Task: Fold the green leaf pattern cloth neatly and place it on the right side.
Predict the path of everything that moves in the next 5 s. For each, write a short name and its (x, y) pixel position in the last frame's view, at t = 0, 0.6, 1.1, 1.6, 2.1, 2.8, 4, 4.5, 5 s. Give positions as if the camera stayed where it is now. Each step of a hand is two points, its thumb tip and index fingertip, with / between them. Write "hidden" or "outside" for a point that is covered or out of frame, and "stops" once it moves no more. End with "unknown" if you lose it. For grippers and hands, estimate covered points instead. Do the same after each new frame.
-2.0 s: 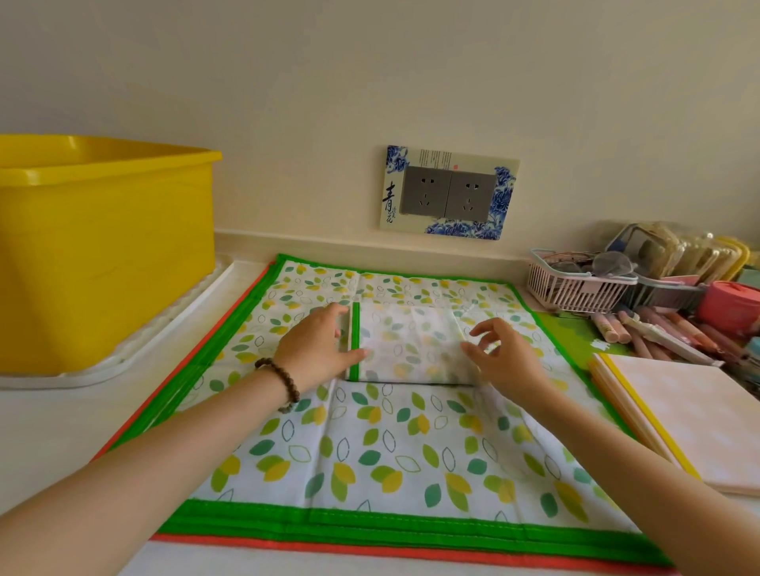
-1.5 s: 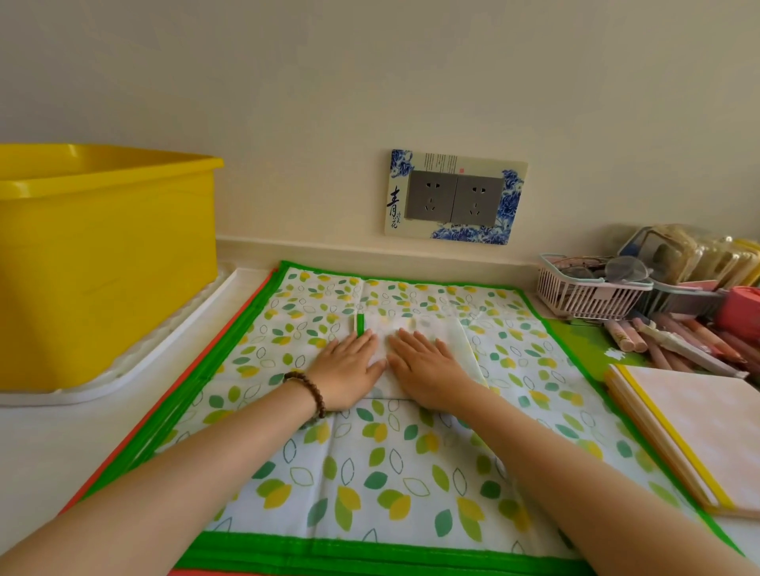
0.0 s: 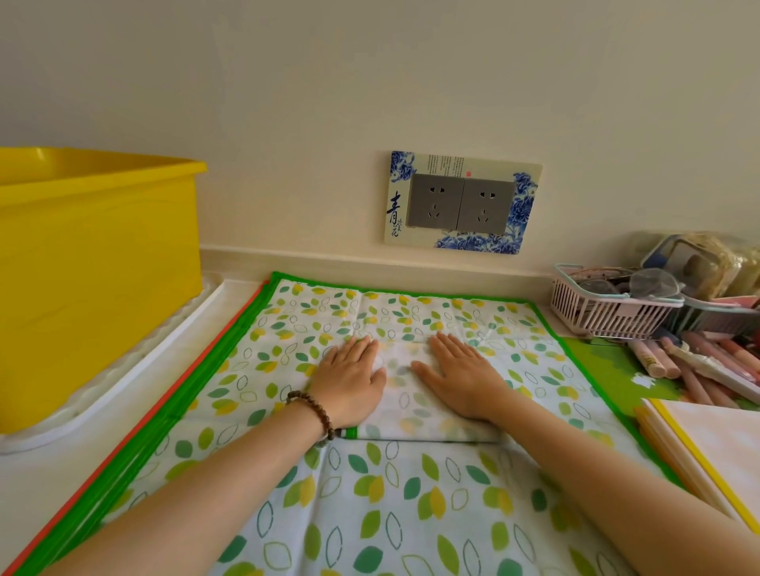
green leaf pattern cloth: (416, 390) (423, 387) (426, 381) (547, 347) outside outside outside stops
green leaf pattern cloth: (398, 457) (398, 457) (398, 457) (398, 457) (398, 457) (398, 457) (398, 457) (398, 457) (410, 410)
left hand: (382, 364)/(376, 334) (388, 364)/(373, 331) (396, 353)/(380, 328) (472, 317)/(489, 345) (695, 415)/(695, 415) (706, 442)/(684, 443) outside/(394, 489) outside (376, 385)/(368, 392)
right hand: (413, 361)/(430, 332) (473, 365)/(480, 371) (469, 361)/(472, 348) (626, 311)/(619, 287) outside outside outside/(419, 510) outside (445, 399)/(442, 394)

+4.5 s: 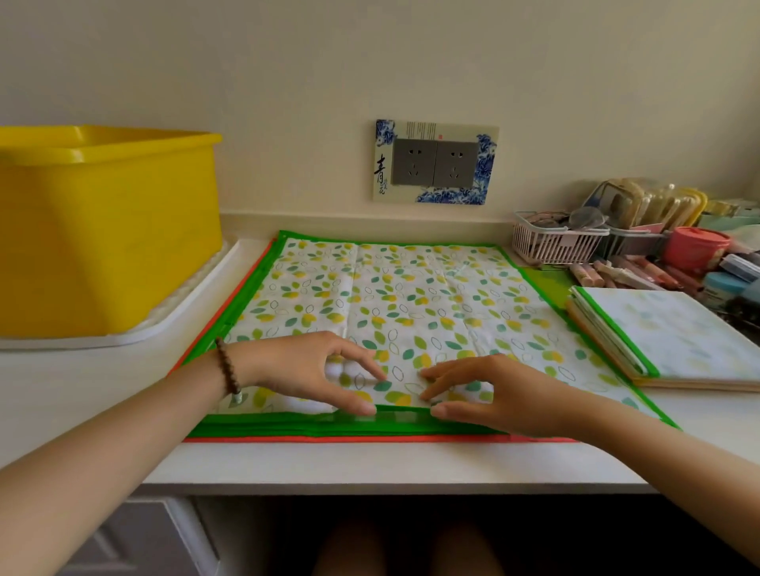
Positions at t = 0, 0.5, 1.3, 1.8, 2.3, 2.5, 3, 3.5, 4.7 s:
green leaf pattern cloth: (398, 315) (403, 307) (398, 296) (398, 295) (395, 297) (393, 295) (397, 294) (399, 297) (400, 286)
left hand: (376, 408)/(391, 383) (379, 279)/(374, 284) (394, 307)/(381, 274) (383, 308)/(370, 282) (382, 308)/(370, 282) (383, 306)/(371, 282) (384, 309)/(370, 282) (349, 316)/(348, 290) (345, 305)/(352, 305)
right hand: (430, 410)/(416, 397) (427, 286)/(425, 287) (408, 251)/(405, 253) (390, 295)/(388, 279) (484, 290)/(486, 277) (484, 289)/(487, 277) (397, 305)/(399, 286) (397, 308)/(400, 286) (441, 323)/(427, 311)

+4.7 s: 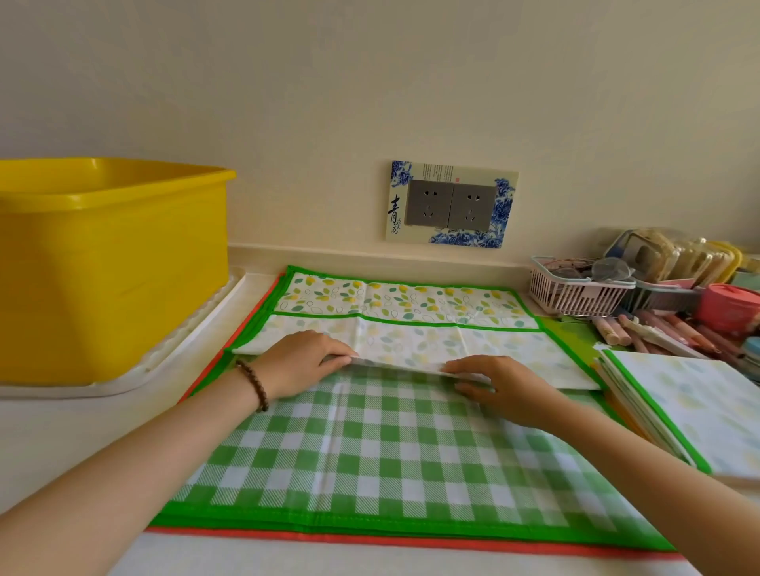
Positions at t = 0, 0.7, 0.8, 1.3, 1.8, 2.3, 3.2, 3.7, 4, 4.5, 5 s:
green leaf pattern cloth: (410, 333) (418, 356) (414, 351) (406, 350) (410, 346) (407, 346) (411, 345) (409, 346) (409, 346) (405, 350) (397, 354)
left hand: (350, 359)/(358, 356) (353, 321)/(366, 298) (369, 331)/(378, 313) (385, 349)/(378, 324) (372, 346)/(371, 325) (371, 350)/(371, 325) (389, 366)/(376, 329) (332, 355)/(323, 323) (344, 335)/(320, 323) (415, 317)/(393, 315) (389, 298)/(383, 295)
right hand: (454, 384)/(439, 369) (455, 327)/(457, 329) (448, 327)/(447, 328) (441, 323)/(440, 321) (383, 336)/(382, 319) (445, 345)/(447, 327) (404, 359)/(410, 334) (404, 360)/(410, 334) (404, 359)/(410, 334) (450, 340)/(460, 329) (457, 325)/(456, 320)

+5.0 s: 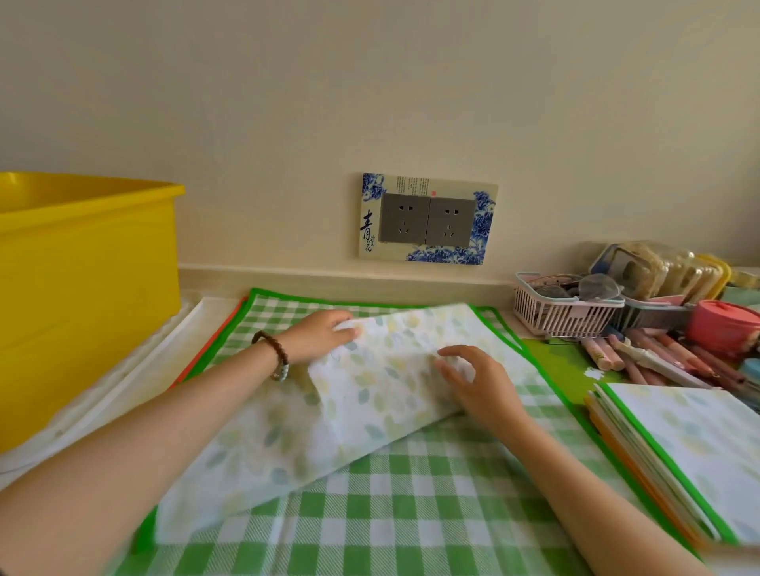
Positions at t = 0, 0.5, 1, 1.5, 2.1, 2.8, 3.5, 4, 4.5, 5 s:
green leaf pattern cloth: (370, 392) (388, 410) (395, 415) (392, 423) (389, 430) (400, 372) (390, 369) stops
left hand: (360, 327)/(355, 323) (344, 382)/(356, 384) (355, 414)/(359, 388) (325, 529)/(350, 436) (318, 569)/(344, 438) (348, 419)/(325, 375) (377, 412)/(376, 370) (372, 414)/(364, 374) (373, 416)/(364, 375) (385, 430)/(380, 385)
right hand: (437, 358)/(436, 351) (394, 390)/(393, 368) (391, 408)/(389, 377) (474, 458)/(443, 425) (473, 488)/(425, 461) (442, 384)/(446, 403) (388, 395)/(384, 368) (401, 412)/(398, 376) (447, 408)/(438, 373) (452, 435)/(432, 402)

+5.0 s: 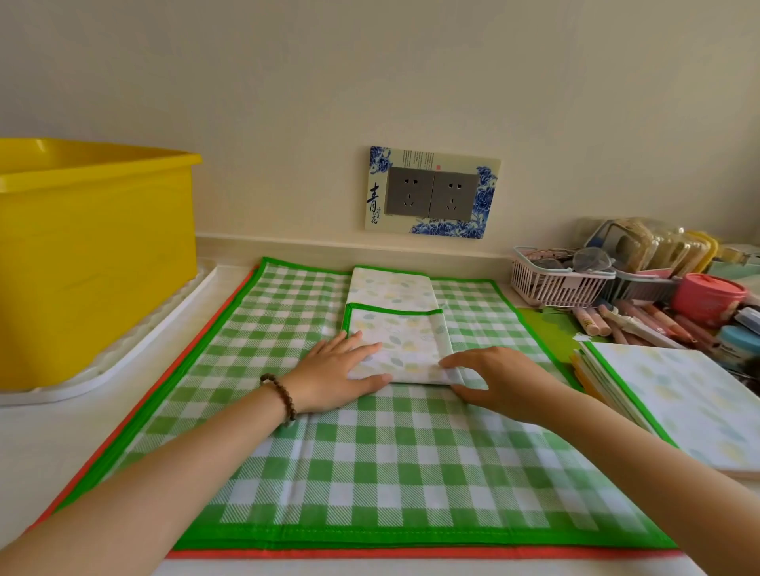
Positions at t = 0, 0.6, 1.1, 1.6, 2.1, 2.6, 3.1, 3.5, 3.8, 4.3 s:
green leaf pattern cloth: (397, 325) (385, 360) (403, 393) (413, 326) (399, 338) (389, 341) (386, 348) (385, 349) (393, 350) (393, 346)
left hand: (389, 377)/(384, 341) (314, 377)/(381, 348) (319, 407)/(393, 381) (356, 366)/(355, 370) (357, 358)/(341, 337) (368, 325)/(362, 304) stops
right hand: (448, 382)/(431, 355) (481, 429)/(457, 408) (449, 445)/(416, 398) (458, 358)/(457, 379) (445, 357)/(458, 346) (391, 326)/(391, 304) (380, 338)/(379, 319) (377, 324)/(379, 305) (401, 326)/(420, 308) (367, 343)/(380, 320)

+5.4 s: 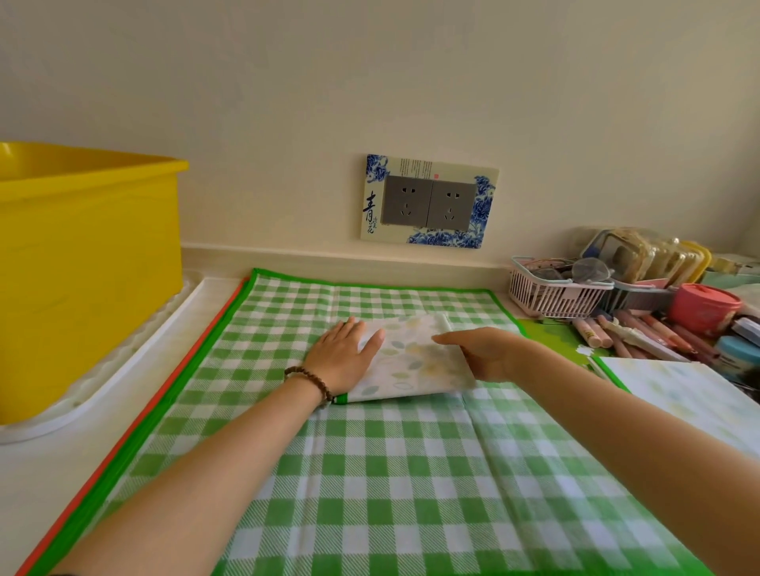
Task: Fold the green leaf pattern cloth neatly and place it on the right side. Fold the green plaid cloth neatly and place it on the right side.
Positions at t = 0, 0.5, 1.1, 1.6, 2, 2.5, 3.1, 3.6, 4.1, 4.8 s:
green leaf pattern cloth: (401, 359) (460, 315) (669, 340) (707, 410) (698, 417) (703, 412) stops
green plaid cloth: (374, 418) (374, 418) (374, 418) (374, 418) (374, 418) (374, 418) (374, 418) (374, 418) (395, 402) (392, 349)
left hand: (381, 334)/(364, 319) (409, 293)/(419, 315) (603, 329)/(606, 336) (649, 394)/(634, 400) (657, 400)/(622, 407) (626, 374)/(589, 367) (423, 526)/(427, 422) outside/(406, 475) (378, 453)/(374, 461) (392, 392)/(381, 326)
right hand: (431, 347)/(436, 352) (490, 305)/(491, 291) (705, 328)/(693, 318) (738, 401)/(733, 393) (738, 408)/(732, 397) (730, 369)/(737, 339) (462, 480)/(451, 420) outside/(412, 490) (446, 453)/(441, 455) (415, 312)/(413, 315)

